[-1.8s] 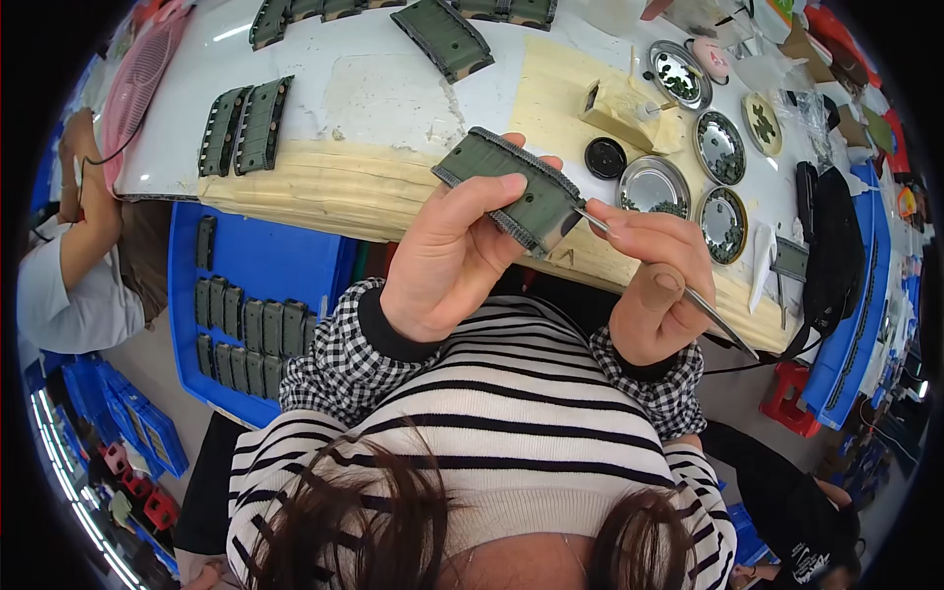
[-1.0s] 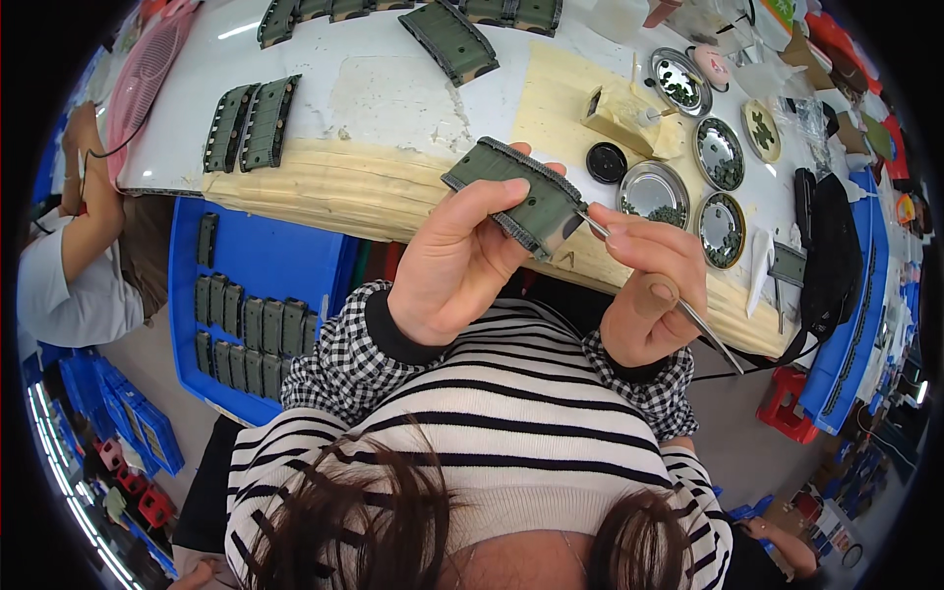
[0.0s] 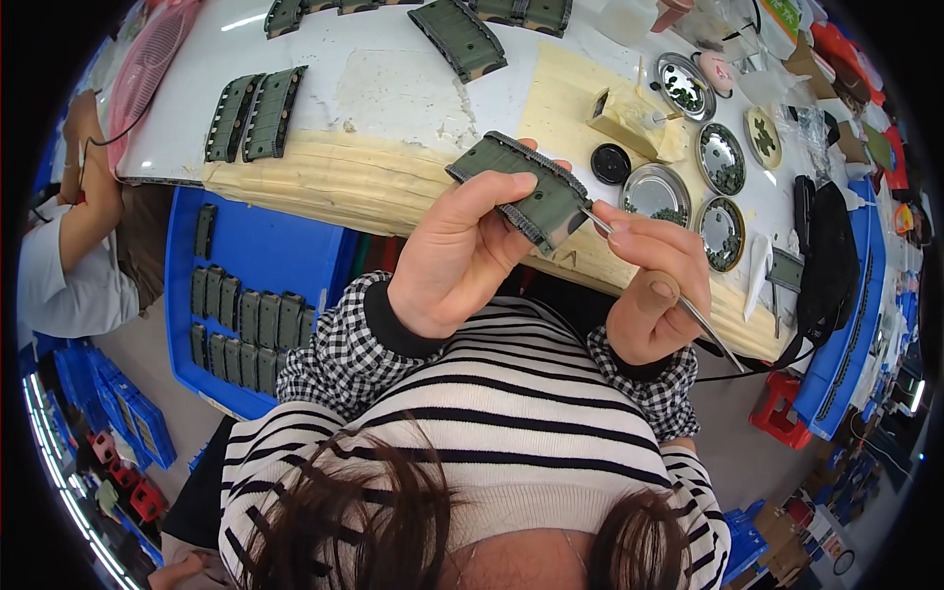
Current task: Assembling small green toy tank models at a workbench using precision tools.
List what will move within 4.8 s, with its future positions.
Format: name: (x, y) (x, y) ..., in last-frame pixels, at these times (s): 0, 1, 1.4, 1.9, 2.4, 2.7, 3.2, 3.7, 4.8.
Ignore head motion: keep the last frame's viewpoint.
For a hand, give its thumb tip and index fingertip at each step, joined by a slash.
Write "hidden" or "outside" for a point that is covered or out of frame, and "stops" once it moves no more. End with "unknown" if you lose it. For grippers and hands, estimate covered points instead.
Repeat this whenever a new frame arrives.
metal tweezers: (668, 288) (685, 277) (688, 271) (672, 277) (671, 281) (672, 292) (671, 311) (675, 319) hidden
right hand: (652, 276)/(613, 234) (640, 249)/(622, 225) (663, 252)/(624, 229) (661, 262)/(619, 229) (640, 253)/(612, 230) (619, 258)/(609, 236) (602, 295)/(607, 253) (609, 305)/(611, 269) (755, 567)/(770, 567)

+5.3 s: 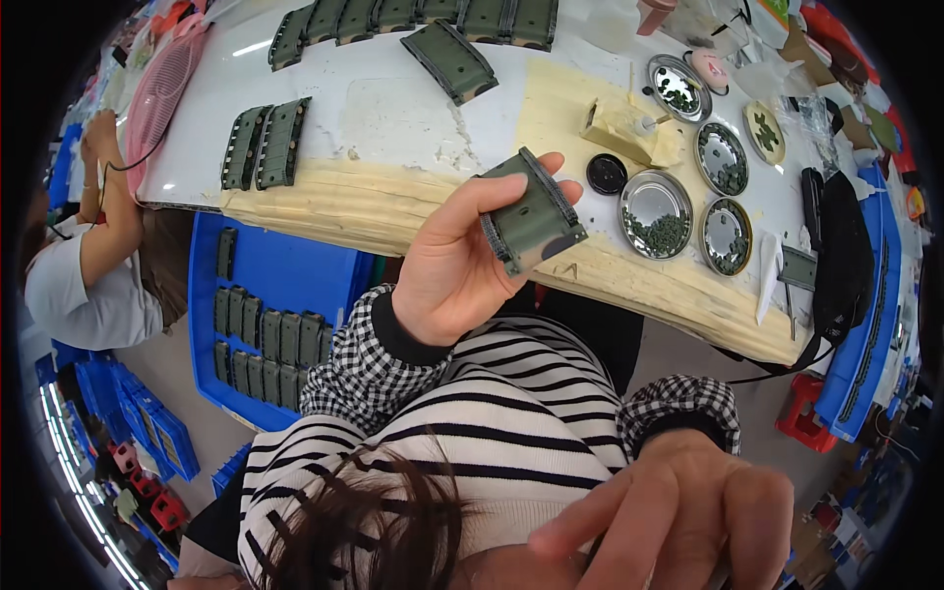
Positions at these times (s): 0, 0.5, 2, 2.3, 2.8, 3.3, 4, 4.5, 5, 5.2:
green camouflage toy tank hull: (528, 211) (514, 166) (535, 197) (538, 197) (534, 193) (524, 168) (519, 194) (536, 216) (565, 239) (586, 258)
metal tweezers: hidden (676, 333) (654, 339) (658, 338) (659, 327) (717, 295) (706, 249) (716, 227) (722, 242) (708, 239)
left hand: (492, 172)/(547, 159) (423, 118)/(534, 144) (508, 167)/(531, 118) (514, 165)/(536, 116) (509, 162)/(539, 118) (432, 120)/(549, 136) (517, 183)/(528, 140) (527, 190)/(544, 155) (556, 199)/(573, 233) (584, 205)/(599, 244)
right hand: outside (656, 390)/(664, 258) (598, 289)/(600, 256) (602, 288)/(606, 255) (590, 296)/(604, 252) (707, 294)/(668, 232) (669, 226)/(666, 223) (677, 203)/(674, 201) (702, 217)/(668, 217) (679, 223)/(636, 227)

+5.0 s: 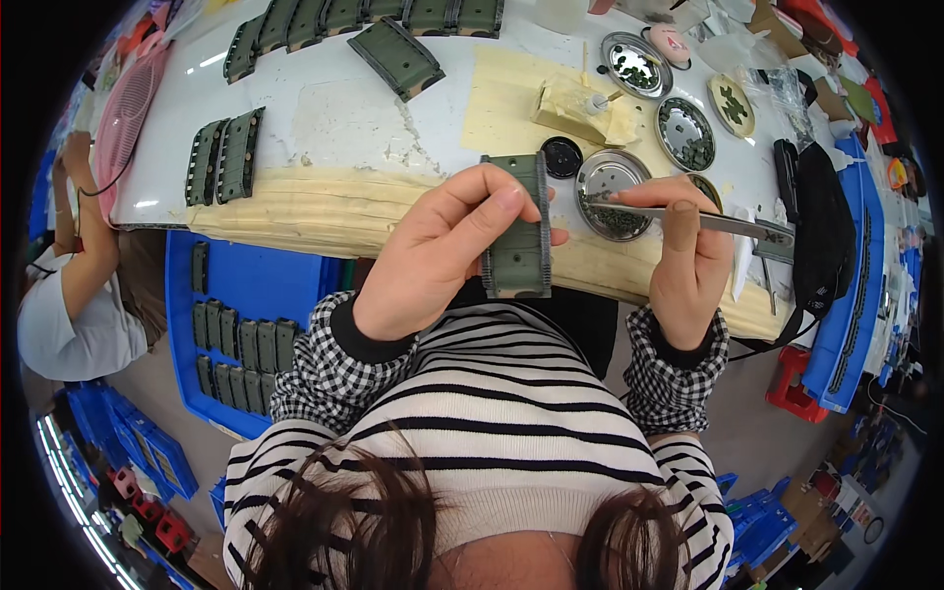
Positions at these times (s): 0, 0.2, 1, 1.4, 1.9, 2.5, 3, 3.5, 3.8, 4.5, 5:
green camouflage toy tank hull: (516, 226) (541, 243) (532, 243) (531, 244) (477, 180) (476, 161) (494, 162) (493, 165) (494, 165) (494, 161) (511, 206)
metal tweezers: (686, 218) (669, 215) (611, 320) (611, 321) (656, 184) (687, 252) (615, 277) (609, 284) (606, 298) (602, 302) (600, 235)
left hand: (503, 185)/(525, 218) (534, 189)/(555, 228) (524, 194)/(539, 224) (524, 199)/(539, 229) (459, 181)/(475, 107) (440, 156)/(458, 102) (459, 153)/(475, 104) (460, 155)/(476, 106) (462, 158)/(475, 104) (461, 157)/(475, 100) (451, 159)/(510, 145)
right hand: (663, 193)/(628, 195) (634, 201)/(590, 207) (543, 317)/(545, 243) (545, 314)/(546, 243) (616, 162)/(598, 159) (633, 207)/(595, 192) (564, 251)/(539, 222) (554, 251)/(536, 223) (548, 262)/(537, 229) (543, 278)/(539, 227) (554, 227)/(556, 172)

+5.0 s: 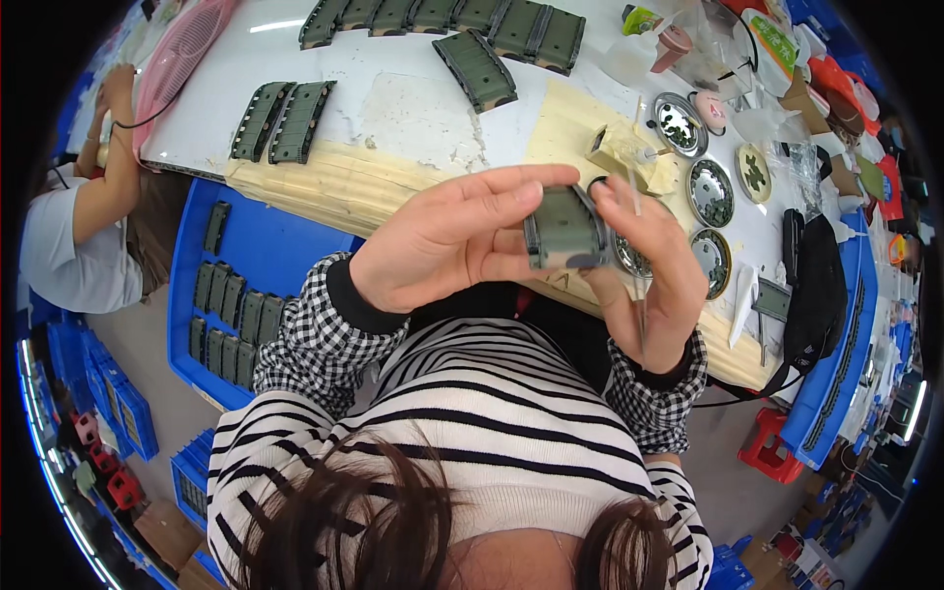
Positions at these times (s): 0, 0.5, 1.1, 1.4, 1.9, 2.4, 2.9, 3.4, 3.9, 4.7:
green camouflage toy tank hull: (566, 227) (574, 246) (578, 249) (578, 246) (549, 233) (551, 241) (549, 241) (544, 245) (548, 234) (529, 249)
metal tweezers: (639, 265) (637, 274) (639, 285) (640, 287) (666, 348) (660, 342) (658, 339) (652, 348) (727, 337) (736, 209)
left hand: (529, 175)/(569, 174) (533, 205)/(545, 267) (548, 225)/(554, 254) (554, 260)/(573, 201) (534, 241)/(550, 216) (523, 249)/(547, 220) (514, 252)/(545, 221) (528, 258)/(540, 227) (536, 240)/(541, 209) (518, 204)/(543, 207)
right hand: (598, 253)/(614, 206) (590, 246)/(603, 216) (587, 255)/(606, 222) (586, 260)/(608, 222) (606, 326)/(637, 276) (601, 316)/(624, 267) (602, 309)/(614, 263) (597, 308)/(607, 271) (721, 319)/(683, 256) (727, 207)/(734, 199)

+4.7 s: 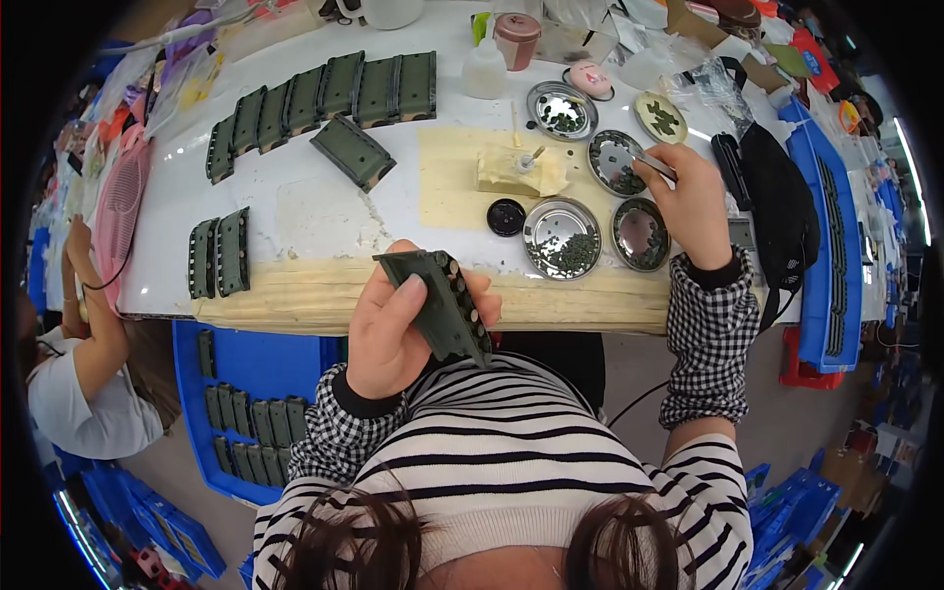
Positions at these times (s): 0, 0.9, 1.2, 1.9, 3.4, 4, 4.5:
green camouflage toy tank hull: (438, 305) (439, 316) (446, 309) (463, 308) (475, 298) (473, 288) (477, 295)
metal tweezers: (653, 165) (638, 238) (628, 274) (610, 297) (553, 347) (569, 346) (546, 370)
left hand: (411, 271)/(439, 262) (433, 286)/(470, 254) (437, 284)/(472, 256) (474, 295)/(477, 256) (491, 315)/(486, 269) stops
right hand: (644, 168)/(649, 156) (629, 200)/(629, 186) (560, 260)/(550, 235) (529, 272)/(522, 250) (522, 273)/(520, 257) (524, 283)/(512, 257) (525, 290)/(514, 262)

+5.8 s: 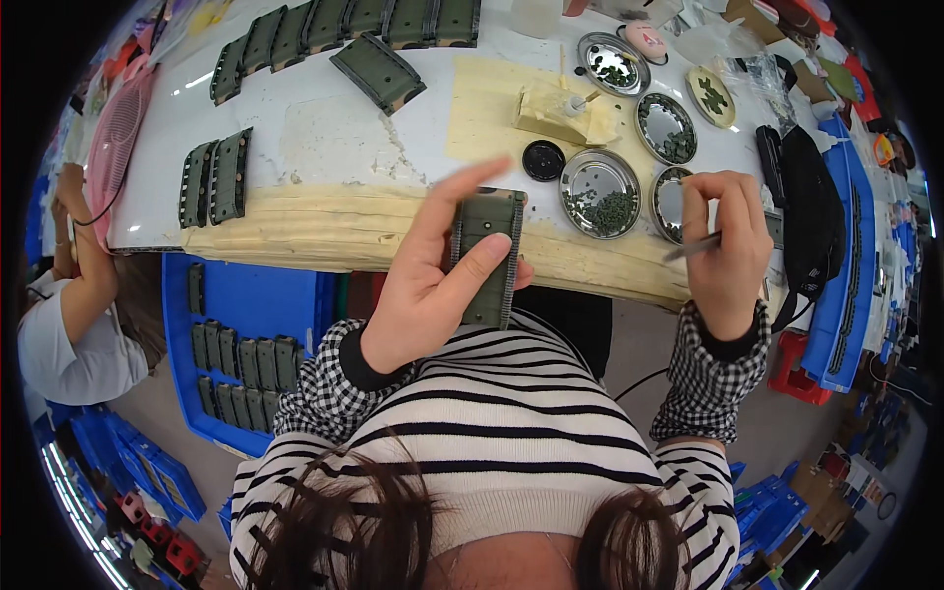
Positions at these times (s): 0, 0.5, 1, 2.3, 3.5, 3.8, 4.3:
green camouflage toy tank hull: (485, 258) (492, 247) (488, 229) (517, 240) (499, 240) (484, 242) (491, 273)
metal tweezers: (699, 245) (576, 329) (598, 321) (549, 318) (697, 220) (634, 137) (689, 238)
thin glue applicator stick: (590, 97) (590, 97) (590, 97) (590, 97) (590, 97) (591, 96) (559, 189)
left hand: (509, 243)/(523, 195) (527, 253)/(529, 238) (514, 260)/(520, 238) (499, 267)/(522, 168) (504, 236)/(511, 169) (474, 191)/(511, 168) (470, 201)/(536, 190)
right hand: (681, 196)/(689, 183) (551, 251)/(550, 222) (554, 256)/(554, 235) (555, 249)/(543, 213) (648, 148)/(643, 120) (610, 109)/(609, 86) (601, 167)/(593, 155)

